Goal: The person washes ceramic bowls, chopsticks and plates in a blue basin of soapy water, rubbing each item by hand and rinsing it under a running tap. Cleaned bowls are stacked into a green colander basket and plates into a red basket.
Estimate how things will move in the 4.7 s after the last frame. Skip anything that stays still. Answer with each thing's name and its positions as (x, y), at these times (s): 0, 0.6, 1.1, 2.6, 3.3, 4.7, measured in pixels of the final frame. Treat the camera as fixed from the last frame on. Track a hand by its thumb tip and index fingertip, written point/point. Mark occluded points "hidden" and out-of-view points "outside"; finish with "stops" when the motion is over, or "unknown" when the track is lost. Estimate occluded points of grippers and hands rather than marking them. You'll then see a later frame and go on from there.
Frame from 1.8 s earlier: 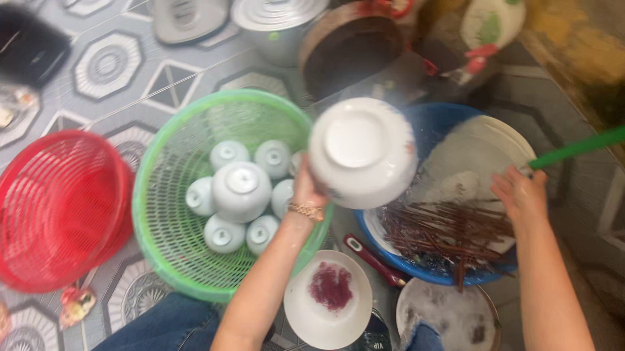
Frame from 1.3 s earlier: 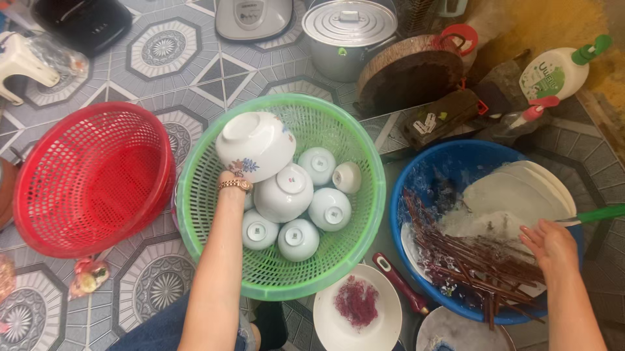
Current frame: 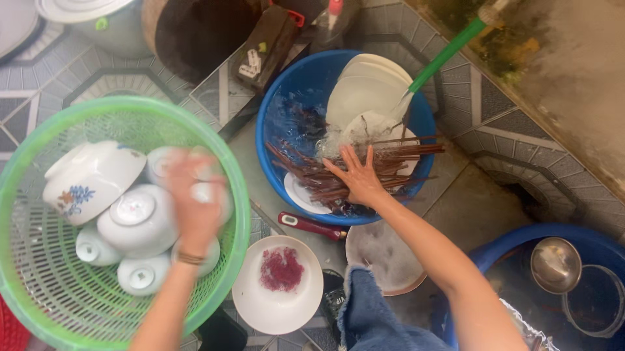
bunch of brown chopsticks: (352, 171) (351, 137) (357, 127) (312, 118) (298, 117) (298, 117)
white square plate: (383, 141) (383, 141) (383, 141) (384, 154) (367, 138) (396, 114)
small round white plate: (308, 193) (308, 193) (308, 193) (308, 193) (308, 193) (354, 155)
left hand: (215, 186)/(208, 169) (294, 180)/(286, 150) (293, 167)/(277, 140) (320, 165)/(314, 131) (292, 182)/(291, 163) (336, 154)/(324, 148)
right hand: (349, 200)/(323, 159) (368, 145)/(375, 135) (387, 154)/(416, 129) (389, 175)/(398, 171) (337, 137)/(331, 134) (395, 138)/(395, 134)

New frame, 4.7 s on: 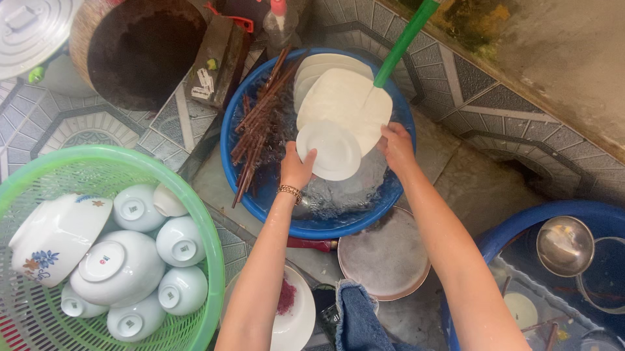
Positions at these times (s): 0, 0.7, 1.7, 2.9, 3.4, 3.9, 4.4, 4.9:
bunch of brown chopsticks: (260, 119) (260, 119) (260, 119) (260, 119) (269, 104) (268, 135) stops
white square plate: (346, 109) (360, 119) (354, 125) (356, 130) (355, 128) (353, 130) (344, 115) (344, 115)
left hand: (316, 149)/(304, 144) (312, 175)/(318, 179) (324, 169)/(304, 156) (313, 181)/(304, 160) (282, 149)/(275, 106) (295, 176)/(276, 138) (343, 114)/(357, 108) (345, 157)/(341, 127)
right hand: (377, 120)/(377, 116) (381, 129)/(391, 118) (372, 138)/(397, 117) (369, 157)/(389, 146) (379, 151)/(382, 146) (374, 124)/(375, 119) (368, 74)/(360, 81) (396, 25)/outside

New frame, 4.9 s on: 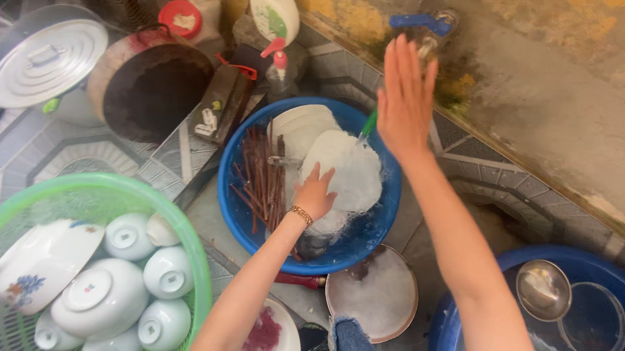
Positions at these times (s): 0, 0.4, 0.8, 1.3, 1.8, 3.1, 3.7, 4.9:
large white floral bowl: (47, 264) (47, 264) (47, 264) (47, 264) (47, 264) (20, 232) outside outside
green colander basket: (93, 273) (93, 273) (93, 273) (93, 273) (93, 273) (72, 266) outside outside
blue tap handle: (421, 22) (420, 2) outside outside stops
left hand: (336, 196)/(333, 168) (257, 214)/(261, 190) (77, 258)/(73, 233) (69, 274)/(51, 247) (193, 203)/(190, 186) outside outside outside
right hand: (382, 88)/(391, 45) (354, 32)/outside (271, 134)/(273, 126) (218, 175)/(212, 167) (151, 190)/(152, 185) (178, 144)/(187, 143) (130, 183)/(134, 184) outside

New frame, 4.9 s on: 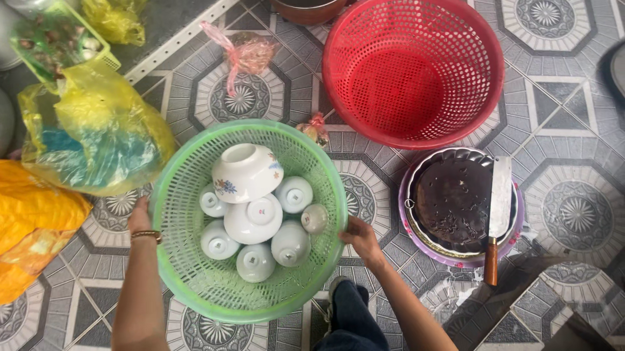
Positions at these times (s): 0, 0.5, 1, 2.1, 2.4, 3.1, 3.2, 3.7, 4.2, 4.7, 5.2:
green colander basket: (250, 220) (282, 211) (282, 211) (282, 211) (282, 211) hidden hidden hidden hidden hidden hidden
red plastic basket: (412, 70) (412, 70) (438, 85) (580, 292) (595, 305) outside stops
left hand: (146, 185)/(153, 194) (368, 127)/(363, 128) (413, 161)/(413, 159) (528, 303)/(533, 245) outside/(472, 325) outside outside outside outside outside outside
right hand: (339, 235)/(336, 219) (378, 227)/(379, 216) outside outside outside outside outside outside outside outside outside

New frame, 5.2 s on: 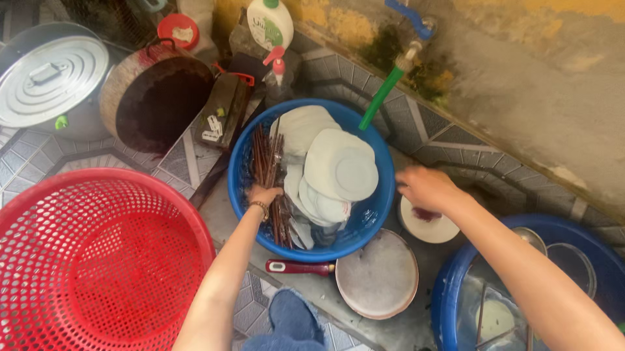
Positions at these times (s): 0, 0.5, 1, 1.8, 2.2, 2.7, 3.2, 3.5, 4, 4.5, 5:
bunch of brown chopsticks: (269, 180) (276, 174) (281, 179) (270, 184) stops
white square plate: (341, 165) (341, 165) (341, 165) (341, 165) (341, 165) (341, 165) (341, 165) (341, 165) (341, 165) (333, 162) (346, 179)
small round white plate: (355, 174) (355, 174) (355, 174) (354, 177) (346, 171) (347, 160) (344, 159) (343, 167) (358, 158) (166, 169) (139, 241)
blue tap handle: (410, 18) (404, 20) (394, 33) (401, 30) stops
left hand: (286, 188)/(266, 182) (286, 186)/(278, 170) (296, 167)/(279, 155) (344, 173)/(334, 169) (330, 169)/(329, 173) (356, 86)/(343, 57) (365, 60)/(362, 60) (313, 141)/(322, 169) (347, 143)/(349, 137) (127, 188)/(122, 172) (115, 245)/(112, 243)
right hand: (403, 190)/(400, 181) (367, 35)/(384, 9) (370, 39)/(380, 36) (385, 59)/(391, 23) (367, 169)/(368, 165) (356, 171)/(356, 162) (353, 175)/(358, 163) (359, 184)/(359, 171) (373, 202)/(377, 195) (358, 175)/(355, 171) (379, 183)/(378, 184)

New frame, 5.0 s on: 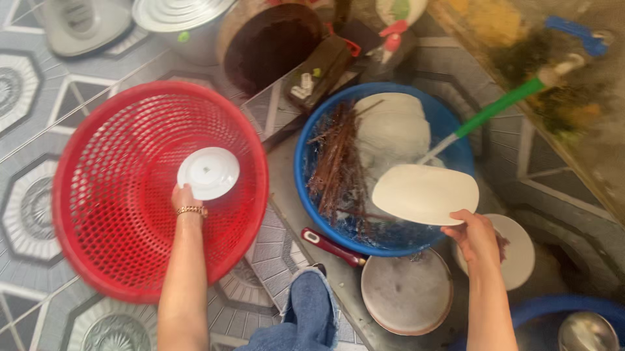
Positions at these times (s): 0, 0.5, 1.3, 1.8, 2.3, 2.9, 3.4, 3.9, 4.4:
white square plate: (425, 194) (432, 160) (454, 202) (450, 175) (270, 121) (168, 178) (182, 189) stops
small round white plate: (208, 174) (222, 184) stops
tiny white sauce dish: hidden hidden hidden hidden (417, 186) (410, 206) (430, 160) (433, 148) (390, 173)
left hand: (189, 169)/(187, 166) (300, 134)/(301, 120) (406, 154)/(413, 158) (413, 156)/(419, 150) (217, 147)/(221, 134) (141, 195)/(146, 186) (184, 202)/(180, 210) (241, 153)/(231, 134) (370, 174)/(395, 149)
right hand: (452, 210)/(449, 211) (420, 190)/(420, 184) (471, 228)/(471, 205) (452, 198)/(455, 186) (409, 204)/(430, 193) (412, 204)/(420, 202) (434, 160)/(435, 152) (445, 156)/(445, 142) (407, 184)/(406, 165)

